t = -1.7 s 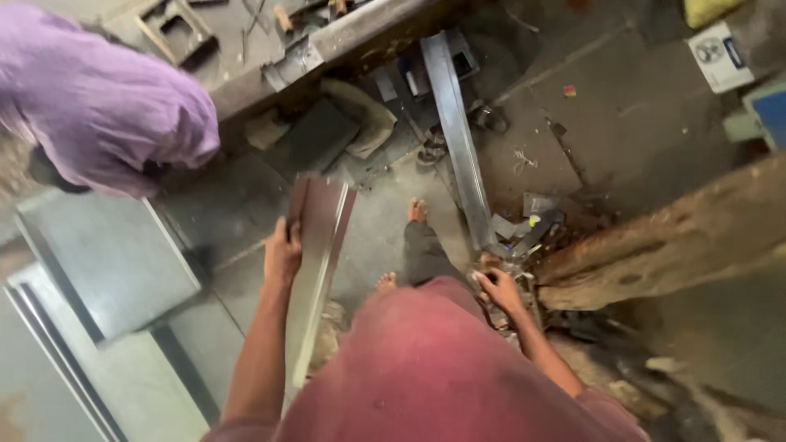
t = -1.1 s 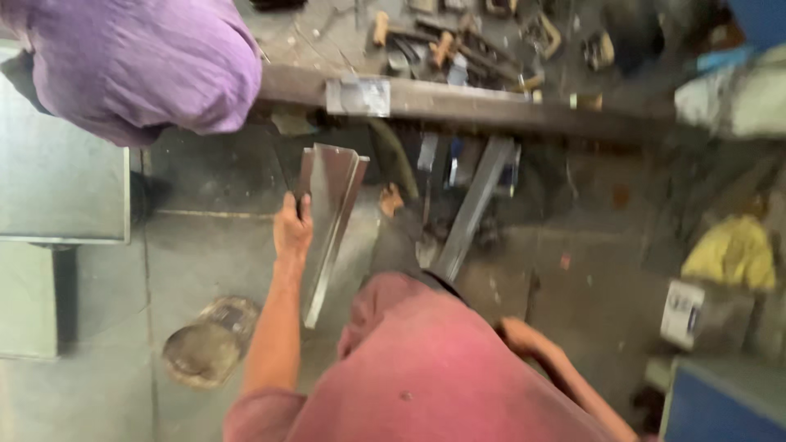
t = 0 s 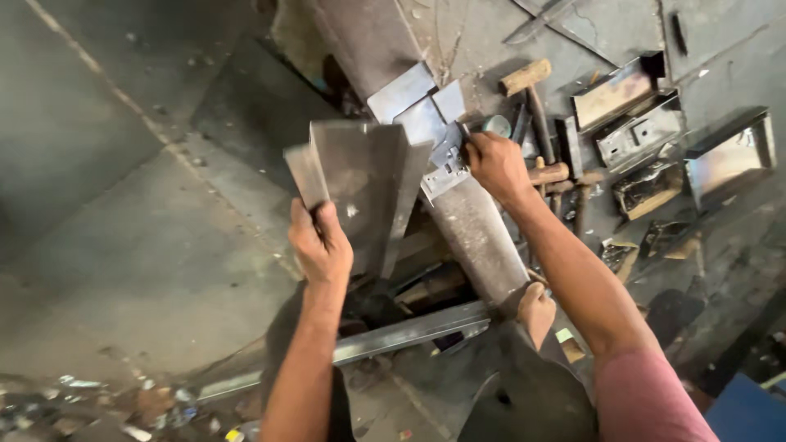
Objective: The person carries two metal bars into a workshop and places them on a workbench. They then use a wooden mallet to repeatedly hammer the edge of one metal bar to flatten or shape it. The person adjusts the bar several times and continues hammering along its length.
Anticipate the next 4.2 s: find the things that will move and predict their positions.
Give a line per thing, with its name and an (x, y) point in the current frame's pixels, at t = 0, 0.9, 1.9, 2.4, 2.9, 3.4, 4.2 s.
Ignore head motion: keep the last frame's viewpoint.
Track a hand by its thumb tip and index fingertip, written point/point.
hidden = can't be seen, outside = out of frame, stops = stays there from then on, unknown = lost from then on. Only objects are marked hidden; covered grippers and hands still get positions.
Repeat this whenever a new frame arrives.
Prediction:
short folded sheet-metal bar: (359, 196) (466, 164) (406, 148) (415, 166) (412, 163) (403, 141) (410, 128)
large wooden mallet: (548, 176) (548, 176) (548, 176) (549, 171) (550, 171) (590, 128) hidden
bunch of small metal plates: (427, 129) (538, 232) stops
left hand: (327, 200)/(319, 202) (434, 140)/(430, 119) (412, 159)/(388, 162) (395, 151)/(403, 147) (393, 151)/(401, 145) (379, 136)/(389, 130) (381, 129)/(395, 130)
right hand: (470, 143)/(471, 138) (535, 203)/(532, 187) (448, 198)/(460, 190) (545, 188)/(557, 179) (535, 183)/(546, 180) (573, 137)/(584, 126) (432, 9)/(445, 14)

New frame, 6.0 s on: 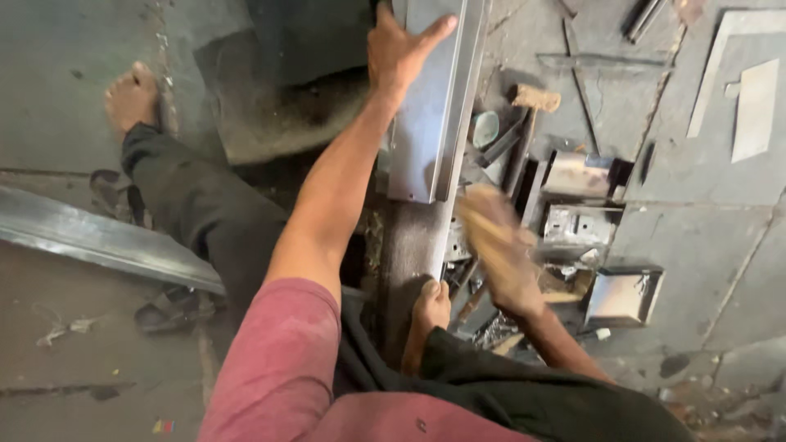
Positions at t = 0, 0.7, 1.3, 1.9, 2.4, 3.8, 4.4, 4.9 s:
short folded sheet-metal bar: (440, 49) (434, 71) (434, 59) (437, 70) (435, 75) (466, 68) (476, 74) (407, 66)
large wooden mallet: (494, 233) (588, 197) (508, 98) outside outside (572, 183) (529, 157) (474, 173)
left hand: (452, 24)/(392, 10) (450, 37)/(383, 22) (444, 63)/(381, 47) (443, 83)/(395, 66) (441, 86)/(378, 72) (480, 97)/outside (456, 52)/(490, 70) (437, 59)/(357, 16)
right hand: (510, 256)/(502, 252) (504, 229)/(504, 226) (514, 168)/(521, 183) (524, 89)/(527, 90) outside (524, 240)/(523, 243) (512, 223)/(518, 231) (495, 240)/(503, 228)

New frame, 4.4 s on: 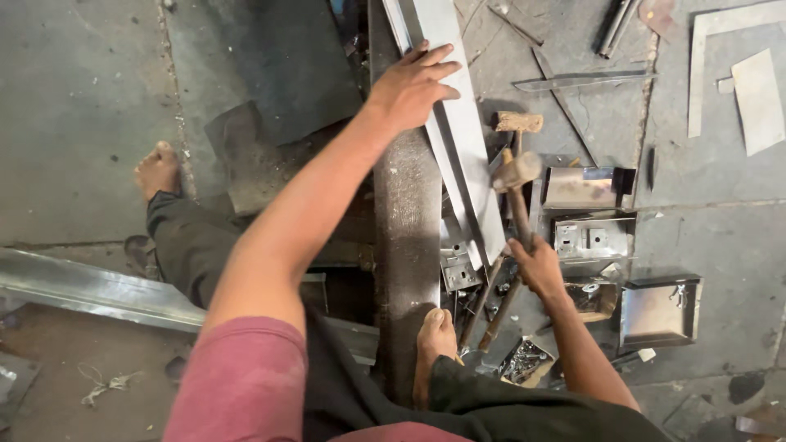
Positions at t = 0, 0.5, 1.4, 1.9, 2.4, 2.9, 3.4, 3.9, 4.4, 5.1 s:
short folded sheet-metal bar: (445, 104) (382, 108) (396, 122) (401, 95) (402, 99) (402, 103) (396, 101) (400, 107) (401, 103) (394, 107)
large wooden mallet: (517, 174) (462, 196) outside (362, 138) (393, 239) (627, 231) (478, 123) (541, 252) (507, 253) (465, 128)
left hand: (422, 88)/(458, 99) (407, 96)/(331, 72) (365, 105)/(376, 122) (363, 59)/(371, 84) unknown
right hand: (511, 241)/(520, 248) (491, 259)/(499, 246) (436, 33)/(451, 19) (441, 176)/(450, 158) (477, 258)/(488, 240) (504, 256)/(510, 258) (473, 216)/(480, 212) (492, 268)/(492, 244) (485, 300)/(482, 294) (473, 208)/(486, 209)

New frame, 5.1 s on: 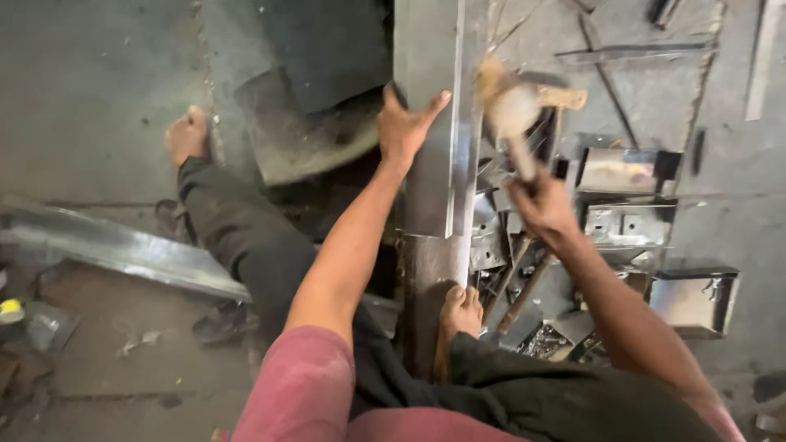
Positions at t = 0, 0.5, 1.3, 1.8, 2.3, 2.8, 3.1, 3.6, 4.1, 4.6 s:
short folded sheet-metal bar: (432, 80) (437, 99) (441, 109) (359, 81) stops
long rust-streaked sheet-metal bar: (196, 270) (196, 270) (196, 270) (196, 270) (196, 270) (194, 278) (73, 302) outside (278, 104) (417, 148)
large wooden mallet: (510, 104) (506, 43) outside (552, 65) (586, 105) (626, 139) (610, 126) (618, 127) (635, 172) outside
left hand: (451, 98)/(399, 82) (449, 121)/(402, 101) (449, 142)/(401, 129) (349, 92)/(315, 92) (170, 206)/(140, 245) (230, 256)/(229, 283) (111, 322)/(123, 333) outside (268, 181)/(261, 164) (384, 222)/(404, 227)
right hand: (511, 189)/(524, 190) (527, 131)/(534, 146) (531, 22)/(532, 40) (520, 158)/(527, 172) (536, 183)/(541, 193) (572, 210)/(577, 222) (558, 199)/(569, 207) (552, 183)/(555, 193) (561, 212)/(563, 222) (533, 108)/(545, 105)

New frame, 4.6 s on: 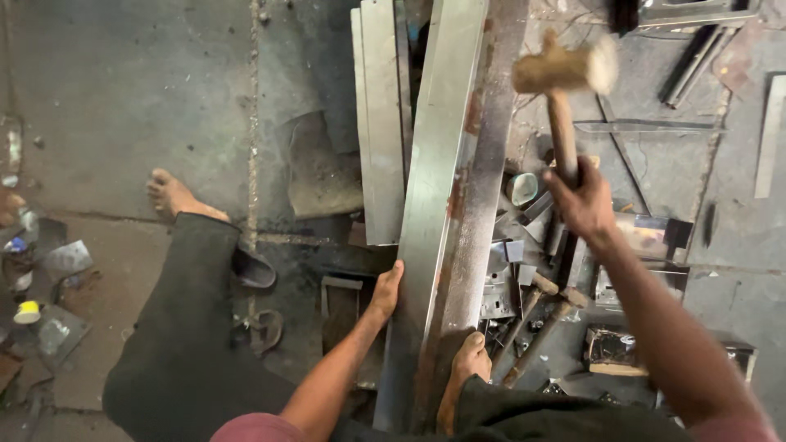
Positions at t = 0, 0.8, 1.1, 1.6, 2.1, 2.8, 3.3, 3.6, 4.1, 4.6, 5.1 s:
long rust-streaked sheet-metal bar: (436, 196) (444, 188) (439, 186) (439, 184) (437, 191) (437, 180) (433, 202) (431, 221) (423, 244) (422, 270) (422, 271)
large wooden mallet: (562, 70) (515, 68) (493, 67) (643, 200) (490, 108) (440, 228) (440, 212) (486, 209) (476, 285) (463, 389) (526, 374)
left hand: (397, 262)/(415, 269) (406, 260)/(419, 278) (411, 223)/(422, 244) (412, 210)/(421, 231) (413, 211)/(424, 227) (410, 199)/(420, 223) (411, 270)/(420, 272) (409, 276)/(415, 270) (409, 272)/(413, 274) (421, 281)/(418, 288) (415, 268)/(422, 268)
right hand: (548, 172)/(559, 171) (532, 28)/(547, 46) (517, 125)/(531, 118) (549, 223)/(557, 227) (505, 218)/(514, 196) (505, 273)/(516, 260) (497, 269)/(505, 259) (522, 295)/(532, 272) outside/(656, 433) outside (485, 433)/(490, 426)

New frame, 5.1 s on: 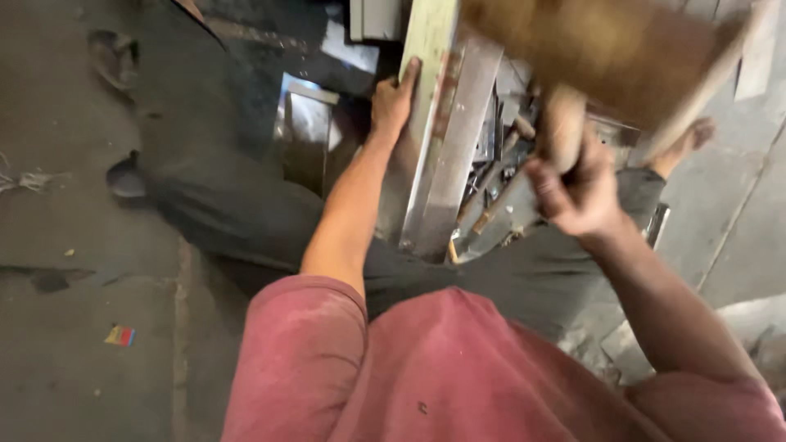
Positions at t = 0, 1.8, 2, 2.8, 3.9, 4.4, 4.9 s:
long rust-streaked sheet-metal bar: (430, 49) (438, 106) (438, 102) (437, 89) (449, 33) (458, 25) (461, 13)
large wooden mallet: (602, 55) (451, 256) (527, 286) (573, 174) outside outside outside
left hand: (417, 56)/(412, 83) (460, 65)/(400, 47) unknown
right hand: (526, 162)/(534, 152) (489, 304)/(498, 288) (484, 283)/(493, 270) (499, 216)/(505, 215) (542, 64)/(552, 56) outside/(573, 0) outside

